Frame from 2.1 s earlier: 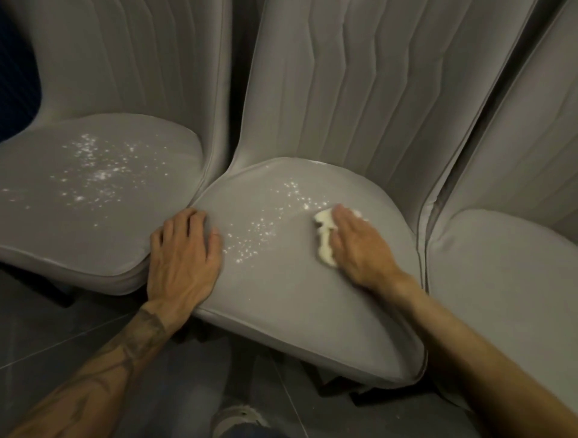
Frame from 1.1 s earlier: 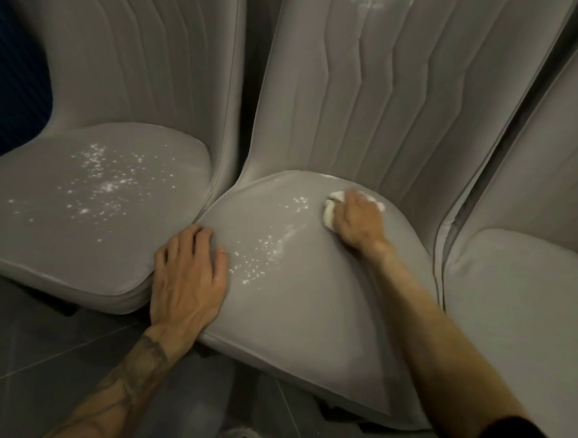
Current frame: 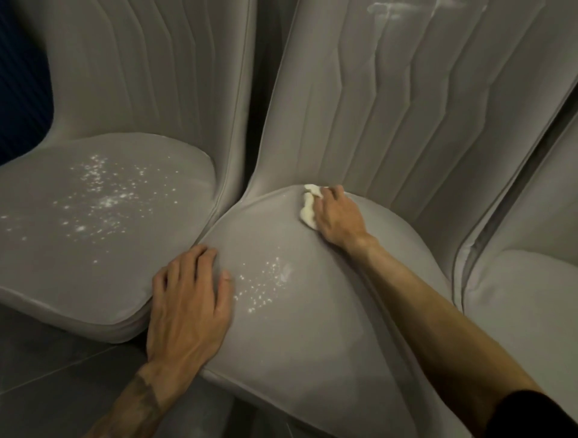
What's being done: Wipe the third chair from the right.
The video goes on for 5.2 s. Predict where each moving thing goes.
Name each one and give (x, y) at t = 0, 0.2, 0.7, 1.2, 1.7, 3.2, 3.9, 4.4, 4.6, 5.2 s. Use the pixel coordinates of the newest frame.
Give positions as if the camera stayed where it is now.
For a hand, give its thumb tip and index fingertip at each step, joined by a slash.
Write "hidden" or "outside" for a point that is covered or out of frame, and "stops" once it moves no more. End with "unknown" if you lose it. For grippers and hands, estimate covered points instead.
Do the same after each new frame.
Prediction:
crumpled white wiping cloth: (316, 206) (310, 201) (309, 202) (332, 203) (317, 201) (219, 326) (243, 354) (248, 364) (370, 421) (257, 290)
left hand: (220, 275)/(211, 258) (219, 274)/(210, 259) (219, 275)/(209, 259) (219, 274)/(210, 259) (219, 275)/(210, 259) (171, 273)/(171, 267) stops
right hand: (320, 202)/(325, 198) (307, 194)/(315, 195) (307, 195)/(309, 192) (335, 196)/(337, 196) (311, 194)/(311, 191) (217, 336)/(215, 294) (239, 371)/(248, 326) (237, 390)/(252, 338) outside/(370, 387) (242, 289)/(258, 257)

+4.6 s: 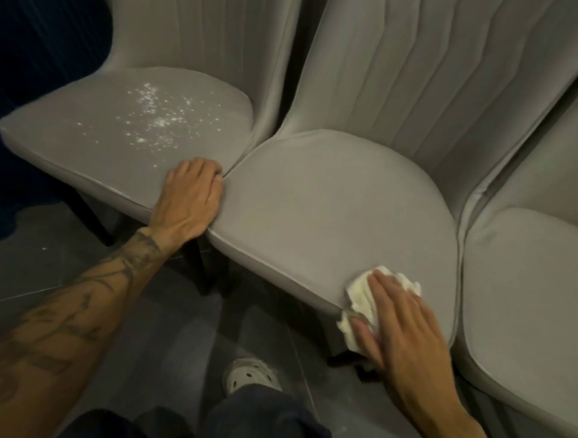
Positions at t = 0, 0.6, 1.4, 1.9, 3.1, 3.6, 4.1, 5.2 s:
crumpled white wiping cloth: (372, 303) (287, 204) (375, 165) (317, 141) (519, 9) (487, 46) (500, 39) (471, 40)
left hand: (216, 179)/(215, 179) (217, 180)/(216, 180) (282, 145)/(278, 148) (295, 126)/(292, 137) outside outside outside outside
right hand: (358, 317)/(375, 283) (276, 199)/(289, 179) (378, 156)/(382, 151) (315, 130)/(306, 142) (504, 20)/outside (484, 62)/(500, 13) (491, 54)/(514, 7) (463, 48)/(498, 8)

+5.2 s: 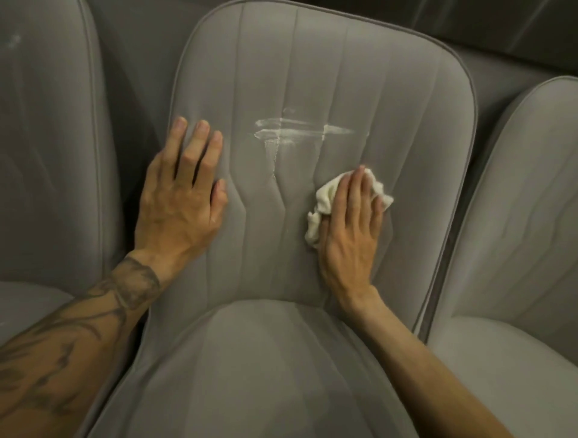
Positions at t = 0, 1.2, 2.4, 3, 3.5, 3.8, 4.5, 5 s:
crumpled white wiping cloth: (341, 204) (341, 98) (322, 134) (324, 107) (325, 120) (288, 261) (283, 152) (259, 166)
right hand: (336, 210)/(355, 177) (333, 98)/(360, 49) (315, 138)/(335, 95) (314, 111)/(341, 68) (317, 124)/(341, 83) (284, 269)/(285, 237) (269, 157)/(286, 115) (251, 174)/(253, 132)

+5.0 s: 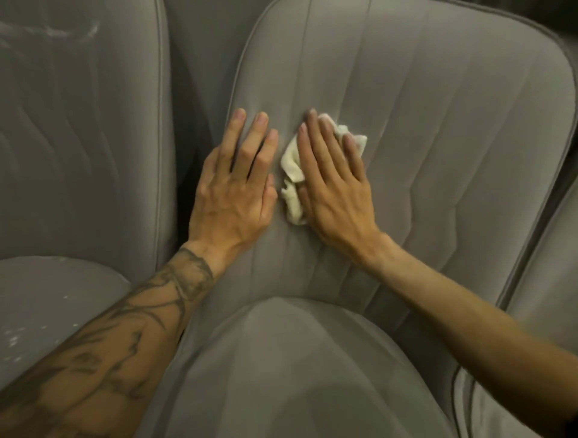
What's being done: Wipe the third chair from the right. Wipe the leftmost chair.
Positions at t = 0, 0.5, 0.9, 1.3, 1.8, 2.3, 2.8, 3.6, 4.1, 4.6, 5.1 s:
crumpled white wiping cloth: (314, 163) (335, 137) (325, 170) (310, 155) (301, 128) (283, 132) (245, 210) (202, 334) (183, 379) outside (53, 437)
left hand: (264, 175)/(265, 127) (263, 179)/(266, 131) (260, 178)/(264, 131) (263, 178)/(265, 132) (262, 177)/(263, 154) (240, 202)/(230, 152) (204, 206)/(194, 171) (194, 259)/(184, 225) (104, 433)/(120, 396) outside outside
right hand: (305, 170)/(311, 126) (328, 137)/(332, 88) (317, 173)/(323, 129) (299, 159)/(315, 112) (286, 140)/(303, 90) (271, 145)/(278, 93) (235, 219)/(231, 176) (200, 351)/(184, 317) (180, 390)/(160, 375) outside/(109, 423) (25, 436)/(52, 376)

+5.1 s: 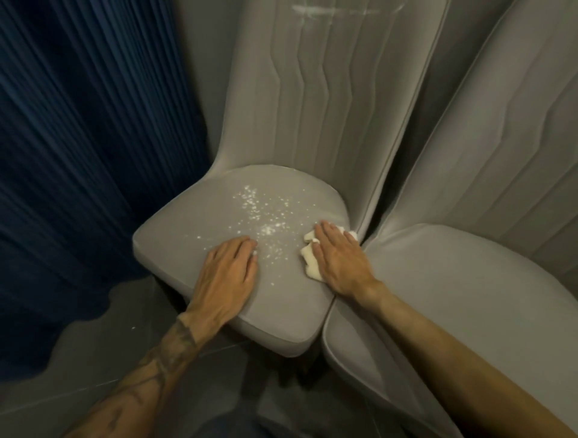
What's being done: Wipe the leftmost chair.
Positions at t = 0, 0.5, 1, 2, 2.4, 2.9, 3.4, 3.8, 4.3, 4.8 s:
crumpled white wiping cloth: (322, 252) (310, 221) (290, 221) (224, 261) (213, 259) (262, 227) (286, 208) (280, 202) (299, 193) (272, 178)
left hand: (250, 261)/(253, 248) (228, 219)/(226, 215) (193, 202)/(197, 197) (191, 206)/(199, 195) (190, 206)/(199, 195) (190, 208)/(198, 195) (186, 205)/(197, 195) stops
right hand: (317, 243)/(319, 223) (308, 213)/(312, 197) (282, 215)/(289, 197) (217, 256)/(231, 232) (207, 254)/(220, 230) (256, 221)/(267, 204) (281, 201)/(289, 188) (277, 194)/(283, 183) (298, 185)/(307, 176) (267, 174)/(278, 172)

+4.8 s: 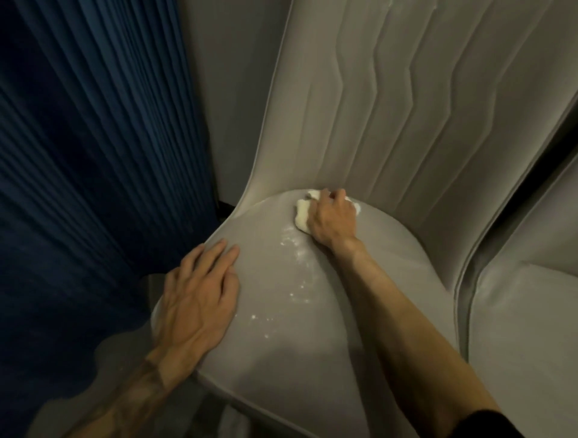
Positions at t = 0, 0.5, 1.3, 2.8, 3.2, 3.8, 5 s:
crumpled white wiping cloth: (318, 210) (278, 225) (296, 296) (307, 219) (294, 212) (312, 208) (278, 210)
left hand: (232, 268)/(235, 243) (229, 269)/(235, 244) (219, 270)/(228, 247) (181, 279)/(190, 266) (220, 244)/(222, 240) (245, 219)/(240, 208) (241, 217)/(237, 205)
right hand: (314, 206)/(322, 200) (273, 220)/(279, 211) (285, 299)/(288, 268) (305, 214)/(308, 202) (296, 205)/(293, 198) (311, 202)/(316, 195) (286, 204)/(282, 199)

